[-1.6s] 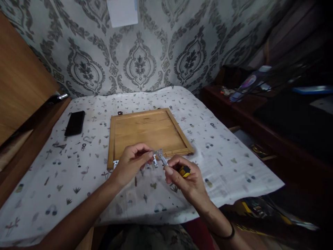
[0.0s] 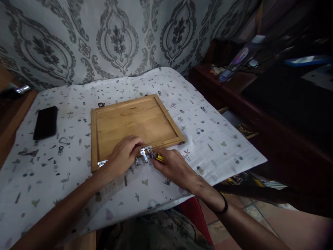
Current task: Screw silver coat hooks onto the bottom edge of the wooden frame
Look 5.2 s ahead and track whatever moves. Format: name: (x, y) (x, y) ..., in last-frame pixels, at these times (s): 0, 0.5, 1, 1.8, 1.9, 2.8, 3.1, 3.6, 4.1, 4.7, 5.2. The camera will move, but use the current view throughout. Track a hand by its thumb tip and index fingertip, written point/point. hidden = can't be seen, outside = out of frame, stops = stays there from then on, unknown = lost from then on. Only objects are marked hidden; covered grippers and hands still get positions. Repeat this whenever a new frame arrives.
yellow and black screwdriver: (159, 158) (159, 159) (161, 160) (160, 160) (161, 160) (204, 133) (182, 134) (172, 135) (170, 135) (172, 135) (167, 137)
left hand: (141, 145)/(144, 148) (130, 157)/(147, 152) (130, 157)/(148, 152) (130, 157)/(147, 152) (131, 157)/(147, 151) (131, 157)/(147, 150) (135, 155)/(147, 150) stops
right hand: (155, 159)/(151, 159) (155, 159)/(152, 160) (155, 159)/(154, 162) (156, 159)/(153, 161) (155, 159)/(153, 162) (205, 110)/(205, 142) (177, 113)/(184, 143) (168, 114)/(173, 142) (169, 114)/(172, 143) (171, 114)/(172, 142) (164, 116)/(171, 145)

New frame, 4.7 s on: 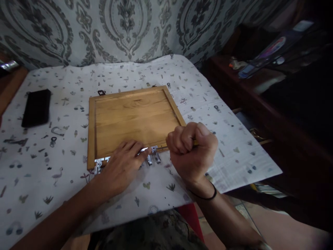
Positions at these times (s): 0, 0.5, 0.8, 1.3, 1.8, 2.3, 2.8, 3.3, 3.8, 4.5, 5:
yellow and black screwdriver: (195, 142) (187, 144) (159, 149) hidden hidden hidden hidden hidden hidden hidden hidden
left hand: (135, 156)/(151, 150) (137, 156)/(151, 150) (137, 156)/(150, 152) (126, 149)/(142, 147) (62, 146)/(75, 139) (12, 156)/(26, 146) (29, 155)/(42, 148) (30, 155)/(43, 156) (61, 149)/(62, 150) (153, 146)/(154, 149) (153, 146)/(154, 150)
right hand: (201, 114)/(191, 149) (189, 116)/(189, 153) (183, 122)/(186, 154) (178, 130)/(180, 157) (168, 125)/(178, 149) (154, 124)/(174, 149) unknown

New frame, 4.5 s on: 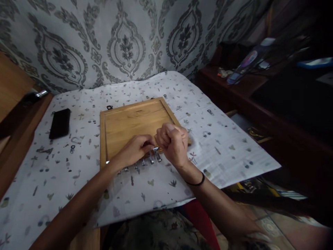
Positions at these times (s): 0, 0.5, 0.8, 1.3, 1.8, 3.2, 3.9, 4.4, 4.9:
left hand: (154, 147)/(155, 149) (155, 147)/(155, 151) (154, 148)/(156, 152) (154, 147)/(157, 151) (155, 147)/(159, 151) (154, 149)/(157, 156) (155, 149)/(159, 152) (152, 143)/(155, 148) (162, 141)/(158, 147)

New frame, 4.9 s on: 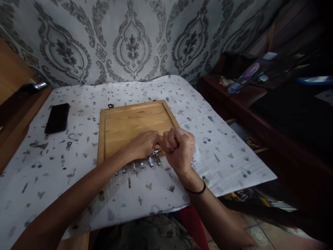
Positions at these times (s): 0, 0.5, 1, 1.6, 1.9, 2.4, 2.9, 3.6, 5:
left hand: (162, 144)/(158, 150) (159, 149)/(158, 152) (157, 150)/(156, 153) (157, 151)/(156, 154) (157, 151)/(156, 154) (157, 151)/(155, 155) (147, 148)/(150, 156) (143, 159)/(151, 157) (142, 158)/(150, 159)
right hand: (173, 125)/(177, 149) (174, 125)/(178, 149) (175, 126)/(176, 150) (174, 125)/(177, 151) (174, 127)/(176, 151) (174, 128)/(176, 151) (175, 127)/(178, 150) (170, 127)/(176, 150) (171, 117)/(164, 140)

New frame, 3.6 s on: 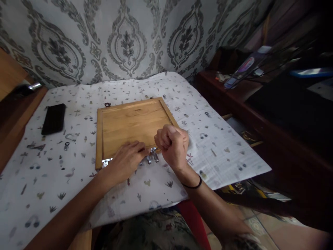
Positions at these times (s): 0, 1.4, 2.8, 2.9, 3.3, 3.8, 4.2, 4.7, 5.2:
yellow and black screwdriver: hidden (162, 133) (157, 134) (156, 135) (156, 132) (161, 132) (159, 137) (154, 138) (151, 141)
right hand: (164, 123)/(171, 146) (164, 113)/(159, 137) (151, 128)/(159, 126) (151, 128)/(160, 127) (161, 126)/(153, 123) (167, 124)/(157, 118) (165, 129)/(162, 127) (153, 131)/(158, 126) (149, 131)/(139, 136)

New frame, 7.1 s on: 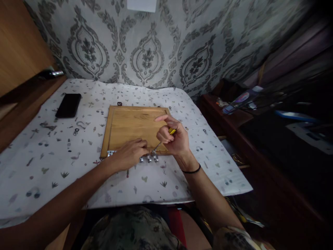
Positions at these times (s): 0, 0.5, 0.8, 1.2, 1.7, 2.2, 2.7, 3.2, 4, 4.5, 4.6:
yellow and black screwdriver: (171, 133) (165, 134) (162, 137) (157, 143) (160, 135) (159, 135) (156, 142) (163, 134) (175, 139) (173, 138) (171, 139)
right hand: (165, 122)/(157, 121) (166, 118)/(156, 130) (164, 119)/(168, 137) (156, 117)/(162, 136) (159, 118)/(153, 131) (158, 113)/(162, 134) (157, 114)/(158, 134) (163, 114)/(163, 136) (178, 119)/(173, 141) (173, 119)/(173, 140) (171, 120)/(171, 141)

